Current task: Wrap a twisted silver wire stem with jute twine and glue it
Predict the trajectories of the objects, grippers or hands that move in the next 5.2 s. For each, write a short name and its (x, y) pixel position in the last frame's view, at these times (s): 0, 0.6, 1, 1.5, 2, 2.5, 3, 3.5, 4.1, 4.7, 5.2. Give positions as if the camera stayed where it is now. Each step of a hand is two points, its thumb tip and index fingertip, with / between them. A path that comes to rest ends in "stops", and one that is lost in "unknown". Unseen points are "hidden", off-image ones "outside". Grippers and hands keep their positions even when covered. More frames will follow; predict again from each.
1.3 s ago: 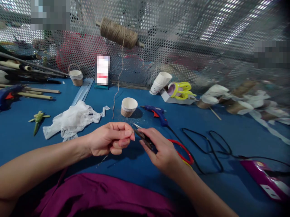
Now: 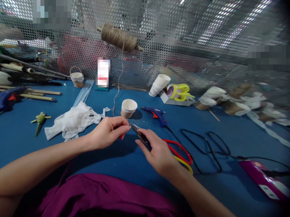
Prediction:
left hand: (130, 127)/(127, 133) (128, 126)/(129, 130) (132, 127)/(129, 135) (134, 129)/(132, 138) (132, 127)/(134, 138) (133, 130)/(134, 141) (134, 128)/(131, 136) (135, 132)/(131, 139) (134, 129)/(131, 135) (129, 130)/(130, 133) (130, 130)/(130, 134)

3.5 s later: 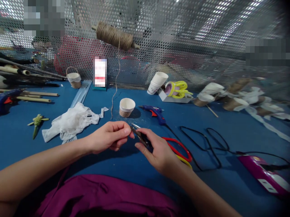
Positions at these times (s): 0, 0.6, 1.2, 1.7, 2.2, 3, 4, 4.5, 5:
twisted silver wire stem: (130, 128) (130, 128) (128, 126) (129, 127) (131, 144) (130, 129) stops
blue-handled pliers: (143, 139) (142, 137) (141, 137) (141, 138) (145, 147) (142, 139) (143, 137) (145, 134) (145, 135)
left hand: (132, 131)/(129, 139) (132, 128)/(128, 134) (127, 129)/(128, 133) (128, 129)/(128, 133) (132, 145)/(130, 150) (131, 130)/(126, 137) (132, 127)/(134, 137) (129, 126)/(130, 135) (128, 128)/(129, 137)
right hand: (136, 142)/(135, 133) (134, 143)/(135, 129) (134, 142)/(135, 129) (134, 142)/(135, 130) (138, 150)/(136, 136) (134, 141)/(134, 131) (135, 141)/(134, 130) (139, 138)/(136, 130) (138, 140)/(137, 130)

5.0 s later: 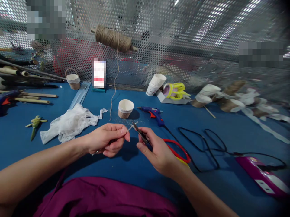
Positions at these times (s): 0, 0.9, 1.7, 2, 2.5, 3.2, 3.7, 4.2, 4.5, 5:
twisted silver wire stem: (129, 129) (129, 126) (128, 127) (128, 127) (129, 127) (130, 126) (132, 140) (131, 138) (133, 137) (133, 137)
blue-handled pliers: (144, 137) (145, 134) (145, 134) (140, 139) (140, 139) (135, 160) stops
left hand: (126, 129)/(127, 139) (127, 129)/(126, 135) (126, 131)/(126, 136) (128, 127)/(131, 135) (128, 130)/(129, 139) (128, 128)/(127, 133) (131, 142)/(130, 146) (132, 142)/(131, 145) (130, 139)/(128, 148) (132, 141)/(130, 150)
right hand: (136, 141)/(135, 131) (137, 138)/(136, 130) (138, 137)/(137, 130) (134, 142)/(131, 135) (132, 141)/(132, 134) (130, 138)/(128, 130) (135, 136)/(133, 142) (138, 134)/(137, 140) (138, 133)/(137, 132) (137, 131)/(135, 133)

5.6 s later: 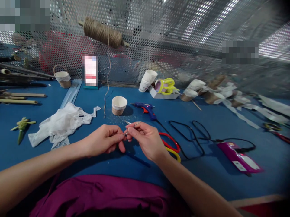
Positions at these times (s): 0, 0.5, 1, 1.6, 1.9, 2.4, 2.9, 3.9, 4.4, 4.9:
twisted silver wire stem: (127, 133) (128, 131) (129, 134) (129, 134) (130, 131) (134, 126) (134, 127) (146, 133) (160, 123) hidden
blue-handled pliers: (130, 155) (130, 155) (130, 155) (130, 155) (130, 155) (130, 155) (130, 155) (129, 137) (132, 119) (133, 88)
left hand: (126, 135)/(123, 143) (127, 131)/(127, 139) (127, 136)/(126, 146) (129, 136)/(127, 143) (127, 127)/(129, 143) (127, 135)/(123, 142) (125, 134)/(120, 141) (116, 157)/(120, 146) (118, 136)/(125, 110) (112, 114)/(119, 106)
right hand: (128, 129)/(127, 129) (133, 125)/(131, 125) (134, 127)/(132, 131) (131, 127)/(131, 128) (138, 119)/(137, 122) (133, 123)/(132, 126) (134, 123)/(133, 124) (137, 135)/(134, 133) (150, 127)/(150, 128) (140, 86)/(141, 88)

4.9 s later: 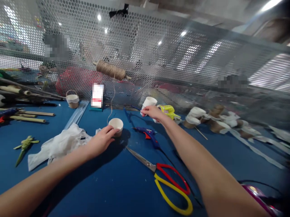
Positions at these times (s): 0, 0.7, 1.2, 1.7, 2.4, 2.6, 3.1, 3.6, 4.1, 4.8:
twisted silver wire stem: hidden hidden hidden hidden hidden (161, 132) (125, 151) (129, 140) (135, 134) (128, 146)
blue-handled pliers: (133, 116) (125, 116) (132, 119) stops
short twine-wrapped paper cup: (116, 127) (113, 141) (114, 140) (114, 142) (117, 142) (117, 141) (116, 142) (116, 142) (117, 133) (117, 128)
left hand: (113, 137)/(120, 130) (109, 144)/(112, 146) (109, 145)/(112, 147) (109, 146)/(112, 148) (111, 148)/(113, 151) (112, 148)/(116, 149) (100, 137)/(107, 138) (101, 132)/(107, 131) (114, 140)/(113, 139) (125, 150)/(128, 151)
right hand: (141, 111)/(141, 113) (134, 112)/(134, 111) (138, 109)/(137, 107) (135, 122)/(135, 120) (157, 145)/(160, 147) (159, 138)/(158, 140) (121, 159)/(118, 144) (127, 144)/(120, 147) (133, 136)/(126, 143) (121, 150)/(120, 153)

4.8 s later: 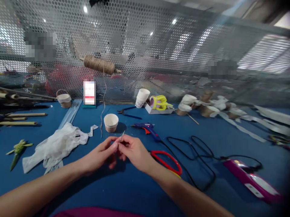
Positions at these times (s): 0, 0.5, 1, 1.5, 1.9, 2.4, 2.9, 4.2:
twisted silver wire stem: (121, 138) (111, 141) (107, 143) (110, 141) (109, 146) stops
blue hot glue gun with red trigger: (149, 128) (147, 126) (143, 136) (147, 143) (145, 148) (145, 148) (145, 150) (147, 150)
left hand: (118, 142)/(122, 143) (114, 143)/(115, 148) (112, 139)/(111, 145) (111, 141)/(111, 148) (111, 146)/(110, 152) stops
right hand: (115, 142)/(113, 145) (150, 132)/(149, 130) (137, 149)/(135, 144) (135, 148)/(135, 153) (136, 154)/(132, 159) (135, 155)/(133, 161) (136, 158)/(135, 162) (138, 159)/(136, 162)

